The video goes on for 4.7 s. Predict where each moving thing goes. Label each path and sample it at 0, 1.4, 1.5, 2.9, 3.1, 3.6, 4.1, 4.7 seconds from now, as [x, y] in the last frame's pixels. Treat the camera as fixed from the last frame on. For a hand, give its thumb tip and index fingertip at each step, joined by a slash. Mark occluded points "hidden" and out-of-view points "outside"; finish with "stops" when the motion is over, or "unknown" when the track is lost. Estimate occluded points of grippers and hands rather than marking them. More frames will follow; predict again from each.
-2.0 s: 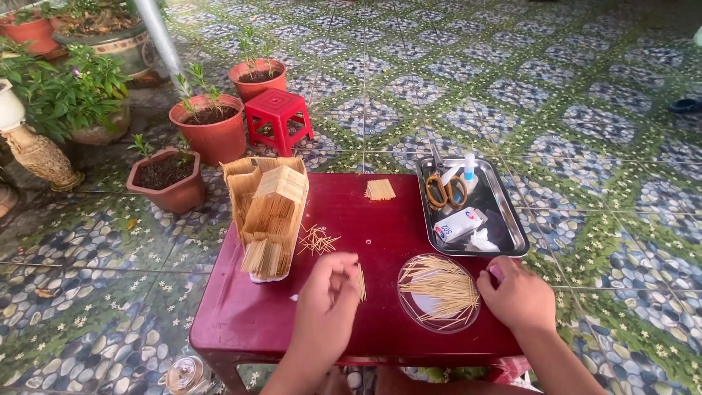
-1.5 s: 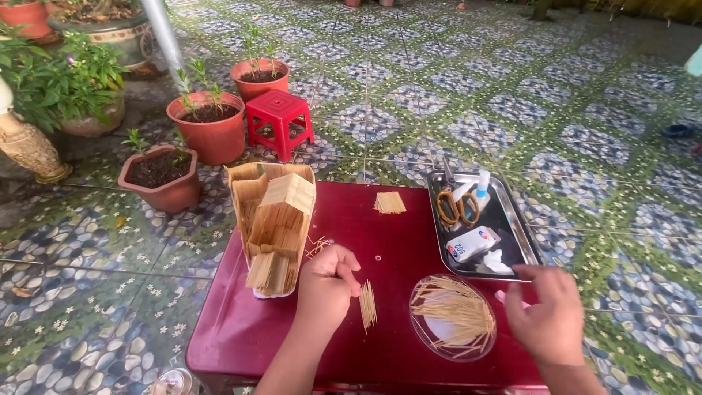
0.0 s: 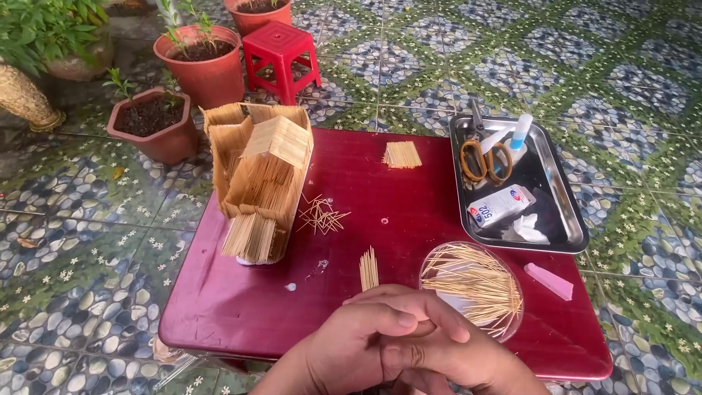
left hand: [415, 325]/[460, 329] [391, 278]/[409, 269] [365, 252]/[378, 246] [350, 253]/[364, 240] [361, 262]/[377, 251] [355, 264]/[372, 251] [364, 275]/[383, 263] [382, 283]/[370, 314]
right hand: [381, 354]/[353, 307] [372, 299]/[364, 288] [389, 289]/[377, 250] [408, 313]/[421, 333] [379, 336]/[394, 364] [416, 301]/[431, 333] [386, 368]/[387, 373] [417, 291]/[396, 279]

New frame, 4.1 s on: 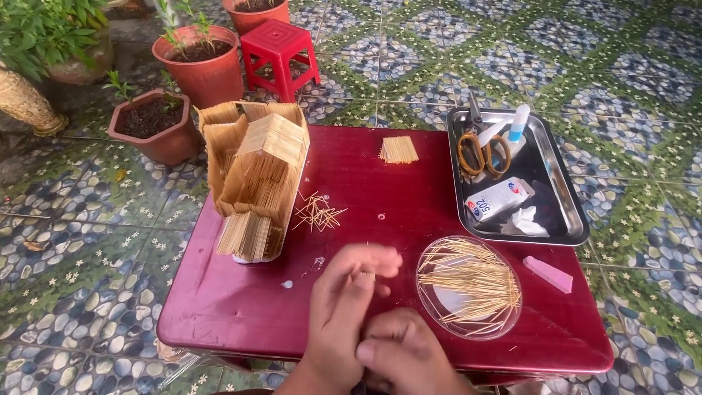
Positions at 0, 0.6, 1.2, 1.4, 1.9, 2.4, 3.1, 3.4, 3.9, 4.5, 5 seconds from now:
left hand: [364, 267]/[384, 255] [383, 275]/[370, 306] [406, 284]/[380, 246] [421, 299]/[395, 247] [412, 291]/[400, 253] [406, 291]/[407, 272] [403, 293]/[403, 291] [400, 291]/[401, 298] [412, 292]/[406, 298] [411, 289]/[406, 297] [406, 287]/[407, 293]
right hand: [387, 359]/[388, 364] [418, 282]/[397, 271] [364, 334]/[367, 328] [349, 337]/[362, 339] [330, 366]/[341, 338] [334, 363]/[342, 318] [329, 367]/[351, 314] [328, 360]/[344, 318] [344, 343]/[344, 310] [365, 317]/[350, 298] [356, 322]/[357, 314]

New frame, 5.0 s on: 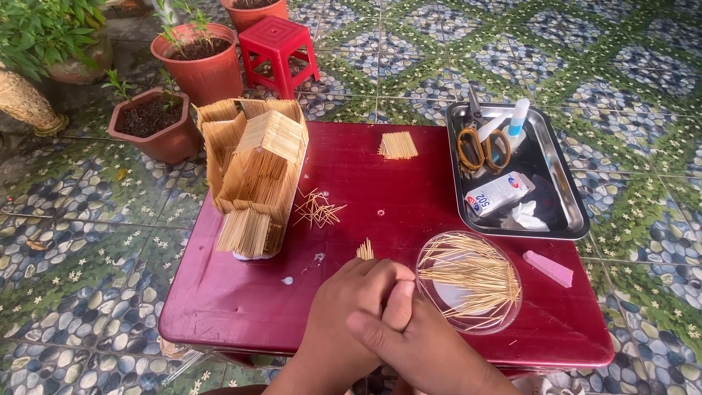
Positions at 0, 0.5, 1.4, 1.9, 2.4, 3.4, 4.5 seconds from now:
left hand: [405, 284]/[406, 290] [397, 282]/[403, 291] [392, 276]/[406, 269] [393, 263]/[417, 267] [388, 263]/[410, 260] [370, 276]/[386, 251] [365, 264]/[384, 254]
right hand: [354, 319]/[356, 311] [350, 322]/[345, 316] [334, 347]/[338, 315] [352, 320]/[372, 355] [360, 304]/[374, 343] [344, 339]/[340, 337] [317, 366]/[318, 352]

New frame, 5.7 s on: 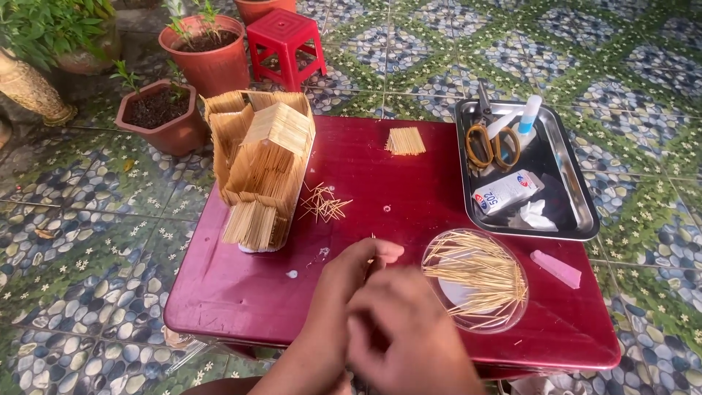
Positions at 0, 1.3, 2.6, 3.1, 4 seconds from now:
left hand: [382, 273]/[398, 256] [452, 342]/[457, 340] [427, 315]/[439, 299] [431, 331]/[453, 326] [455, 345]/[462, 333]
right hand: [348, 329]/[352, 314] [419, 289]/[404, 267] [421, 288]/[418, 229] [421, 284]/[418, 228] [452, 274]/[450, 215]

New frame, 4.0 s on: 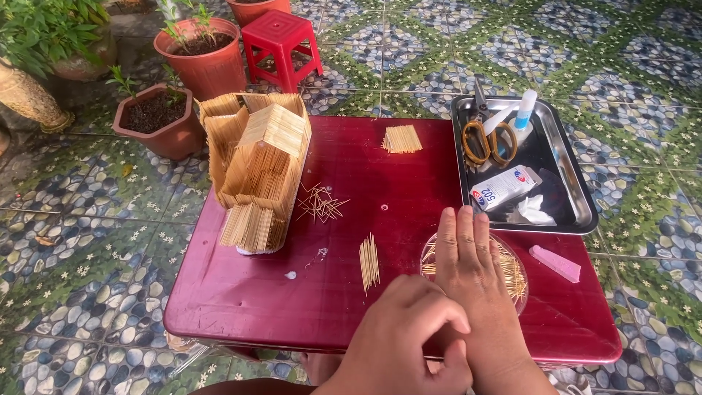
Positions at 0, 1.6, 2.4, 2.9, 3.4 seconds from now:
left hand: [451, 343]/[458, 331] [380, 328]/[360, 287] [423, 326]/[433, 272] [423, 301]/[429, 291] [409, 294]/[431, 293]
right hand: [449, 272]/[445, 213] outside/[363, 361] [389, 285]/[372, 292] [384, 290]/[390, 314] [364, 298]/[356, 252]

